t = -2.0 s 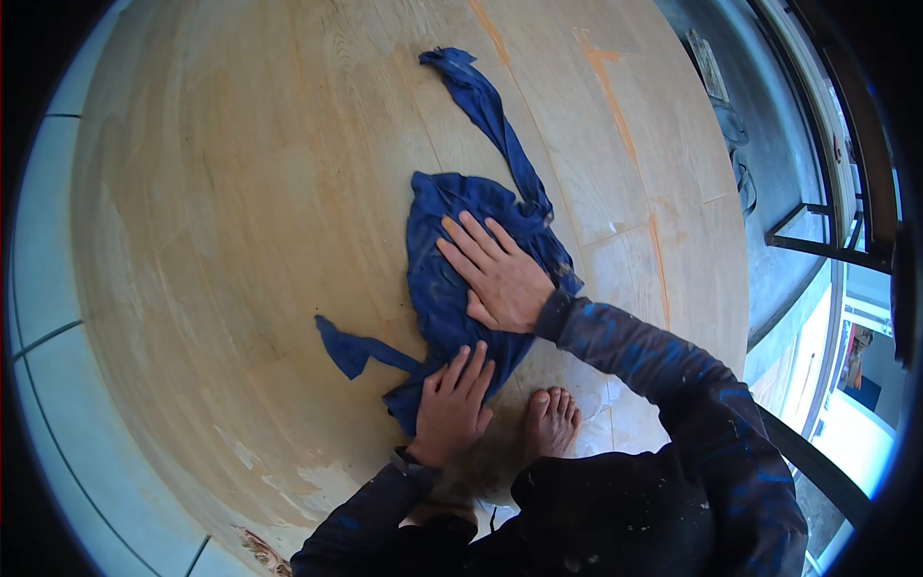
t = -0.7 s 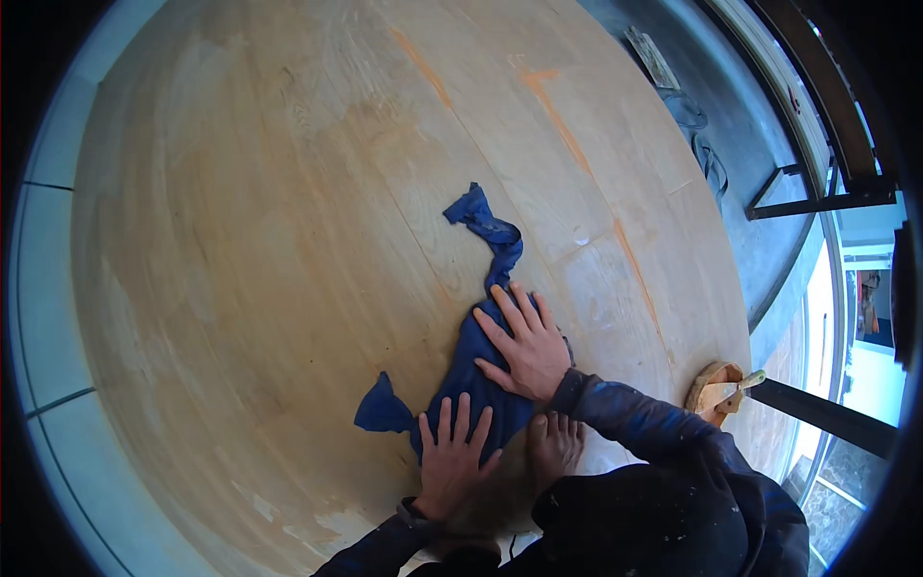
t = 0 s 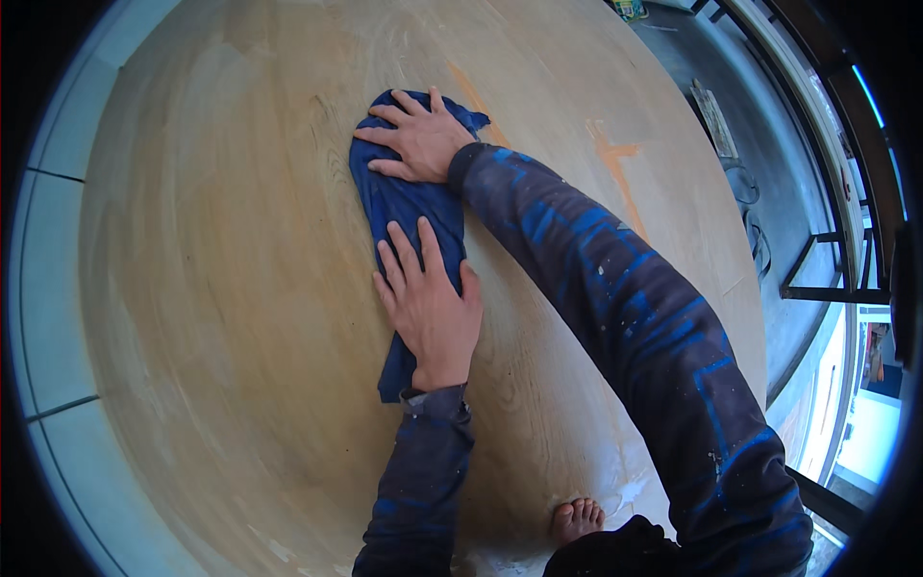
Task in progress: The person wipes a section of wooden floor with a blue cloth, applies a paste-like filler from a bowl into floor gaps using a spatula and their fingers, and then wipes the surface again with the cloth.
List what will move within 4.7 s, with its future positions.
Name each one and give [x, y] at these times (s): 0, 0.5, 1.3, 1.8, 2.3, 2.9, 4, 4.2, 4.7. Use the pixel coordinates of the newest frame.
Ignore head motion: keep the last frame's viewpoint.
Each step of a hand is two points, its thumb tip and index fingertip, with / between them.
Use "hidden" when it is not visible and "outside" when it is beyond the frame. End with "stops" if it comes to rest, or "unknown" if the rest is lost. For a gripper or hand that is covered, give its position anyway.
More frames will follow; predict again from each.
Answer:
blue cloth: [411, 205] [417, 102] [558, 321] [598, 356] [500, 188] [602, 396] [523, 159] [549, 170] [660, 399]
left hand: [459, 265]/[419, 221] [452, 134]/[426, 97] [573, 402]/[578, 358] [590, 443]/[601, 414] [547, 251]/[537, 198] [628, 479]/[631, 451] [580, 234]/[543, 178] [602, 236]/[572, 179] [646, 456]/[658, 427]
right hand: [370, 169]/[358, 131] [391, 64]/[396, 39] [568, 302]/[556, 261] [638, 320]/[637, 280] [483, 156]/[471, 108] [607, 431]/[589, 397] [488, 124]/[484, 102] [534, 125]/[529, 106] [651, 392]/[653, 355]

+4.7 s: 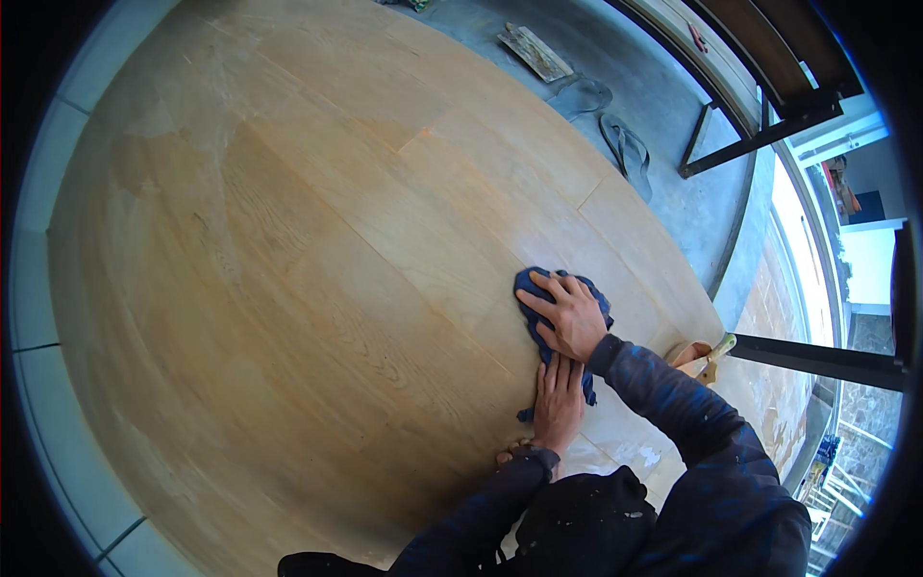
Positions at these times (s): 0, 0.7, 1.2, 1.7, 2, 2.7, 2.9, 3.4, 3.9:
blue cloth: [560, 329] [587, 339] [478, 190] [402, 231] [481, 280] [596, 389] [623, 466] [622, 367] [605, 211]
left hand: [579, 386]/[575, 355] [396, 377]/[383, 353] [355, 371]/[333, 348] [354, 368]/[332, 344] [353, 368]/[333, 346] [346, 358]/[328, 339] [357, 349]/[338, 329] [356, 348]/[337, 327] [334, 358]/[315, 335]
right hand: [543, 326]/[523, 294] [577, 360]/[607, 308] [475, 189]/[478, 127] [406, 235]/[386, 208] [480, 288]/[468, 244] [593, 381]/[611, 359] [650, 455]/[658, 450] [629, 373]/[656, 352] [590, 184]/[605, 168]

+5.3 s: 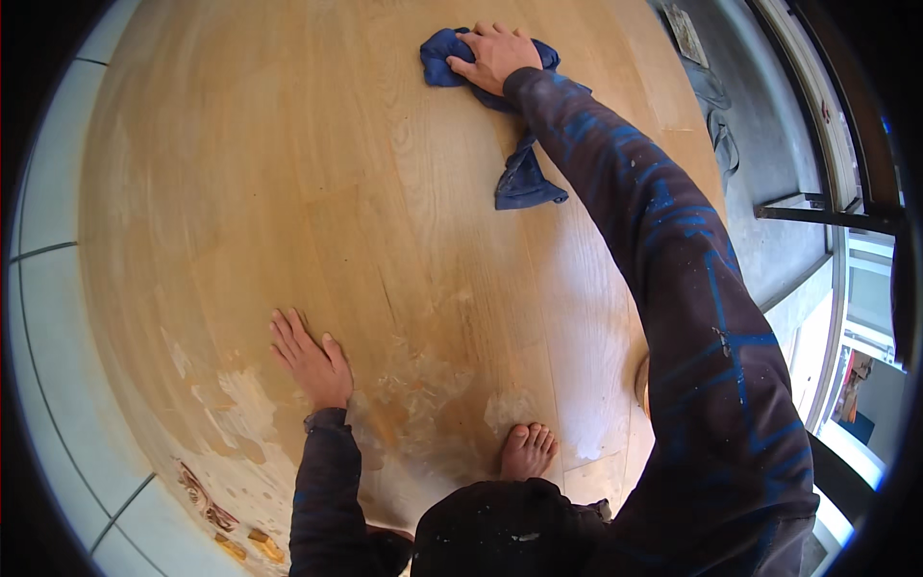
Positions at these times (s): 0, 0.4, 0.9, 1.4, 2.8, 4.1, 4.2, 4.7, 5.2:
blue cloth: [487, 84] [529, 324] [583, 433] [549, 402] [527, 292] [485, 406] [483, 390] [444, 283] [468, 418]
left hand: [324, 334]/[289, 307] [321, 322]/[286, 298] [290, 390]/[281, 352] [270, 489]/[256, 459] [281, 552]/[262, 530] [504, 475]/[496, 464] [503, 470]/[496, 452] [493, 379]/[484, 371] [497, 471]/[487, 463]
right hand: [450, 52]/[463, 26] [506, 331]/[515, 288] [609, 395]/[596, 385] [552, 399]/[563, 354] [497, 153]/[490, 146] [469, 359]/[440, 330] [463, 316]/[441, 276] [399, 158]/[379, 133] [467, 380]/[445, 361]

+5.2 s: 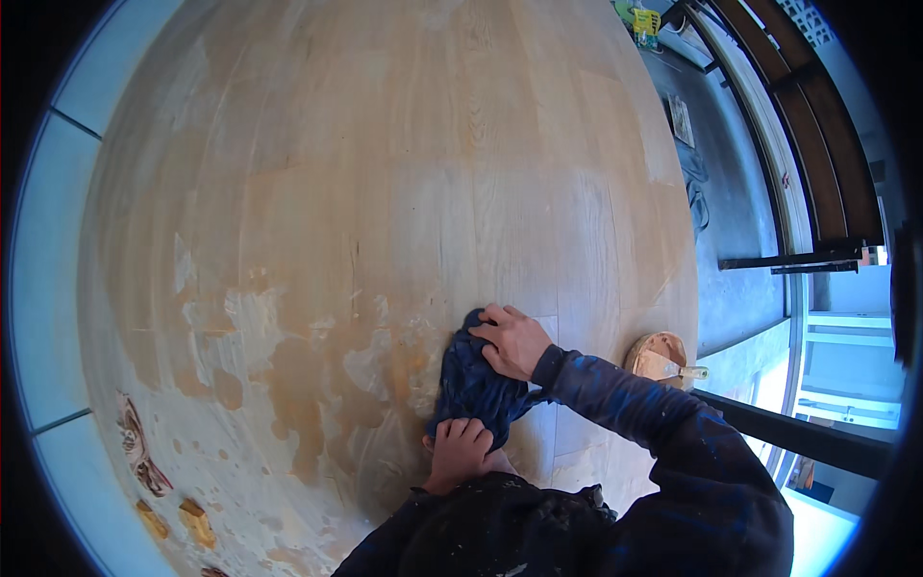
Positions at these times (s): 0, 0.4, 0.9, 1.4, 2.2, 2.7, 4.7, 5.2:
blue cloth: [479, 387] [514, 272] [470, 325] [390, 476] [383, 372] [279, 430] [291, 423] [290, 423]
left hand: [492, 452]/[486, 439] [523, 388]/[525, 346] [479, 389]/[483, 372] [411, 502]/[410, 490] [442, 433]/[425, 419] [335, 480]/[314, 477] [268, 417]/[247, 411] [267, 417]/[245, 411]
right hand: [488, 344]/[472, 325] [515, 144]/[507, 131] [436, 243]/[408, 215] [323, 461]/[297, 457] [343, 334]/[319, 297] [306, 440]/[291, 431] [347, 318]/[327, 320] [375, 317]/[348, 323]

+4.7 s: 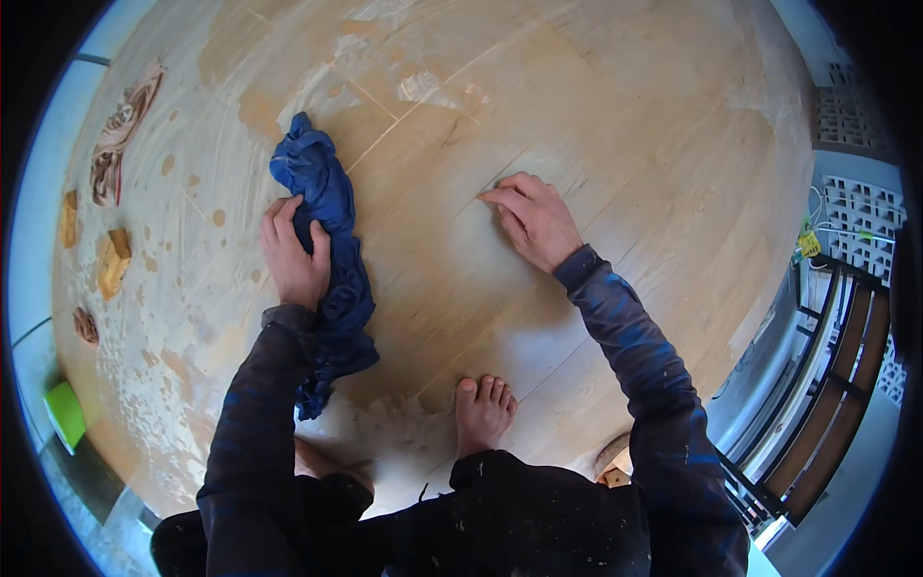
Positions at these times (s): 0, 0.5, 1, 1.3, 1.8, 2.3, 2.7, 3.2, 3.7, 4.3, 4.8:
blue cloth: [332, 252] [332, 252] [331, 253] [331, 254] [330, 254] [332, 253] [334, 252] [333, 264] [397, 265] [401, 332] [415, 327]
right hand: [503, 216]/[487, 200] [524, 240]/[501, 221] [519, 238]/[502, 213] [532, 262]/[521, 244] [526, 269]/[514, 251] [506, 222]/[481, 202] [533, 257]/[510, 233] [635, 403]/[652, 386] [466, 384]/[468, 376] [529, 418]/[541, 428] [574, 419]/[599, 395]

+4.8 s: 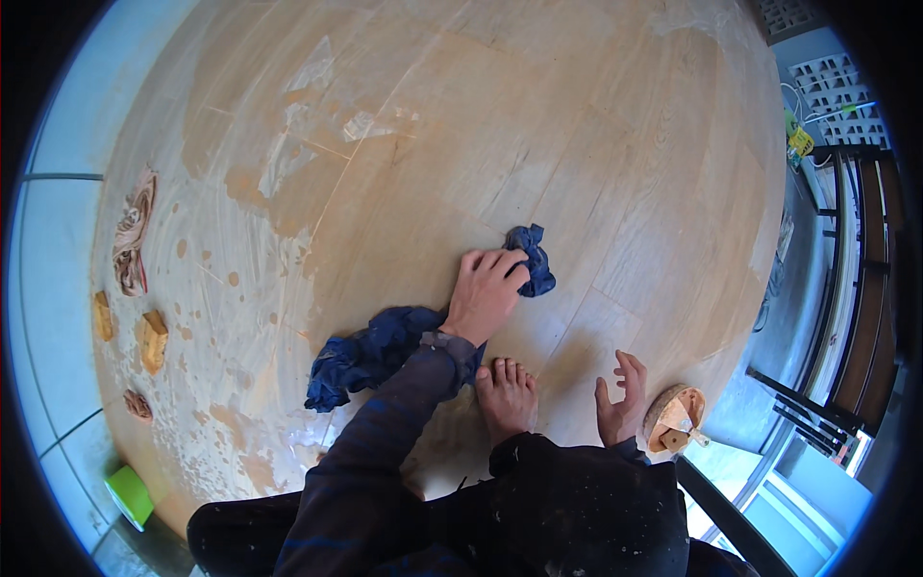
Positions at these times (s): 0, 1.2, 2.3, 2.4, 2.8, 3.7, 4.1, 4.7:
blue cloth: [418, 329] [389, 285] [323, 348] [324, 346] [316, 329] [411, 278] [422, 282] [412, 287]
left hand: [513, 291]/[526, 278] [416, 333]/[394, 305] [342, 379]/[301, 371] [356, 379]/[301, 357] [355, 354]/[303, 330] [424, 341]/[426, 305] [434, 343]/[435, 310] [356, 418]/[356, 402]
right hand: [601, 384]/[619, 352] [379, 230]/[386, 176] [439, 204]/[447, 207] [476, 237]/[485, 242] [360, 334]/[342, 303] [445, 224]/[461, 175] [439, 223]/[454, 170] [500, 381]/[517, 369]

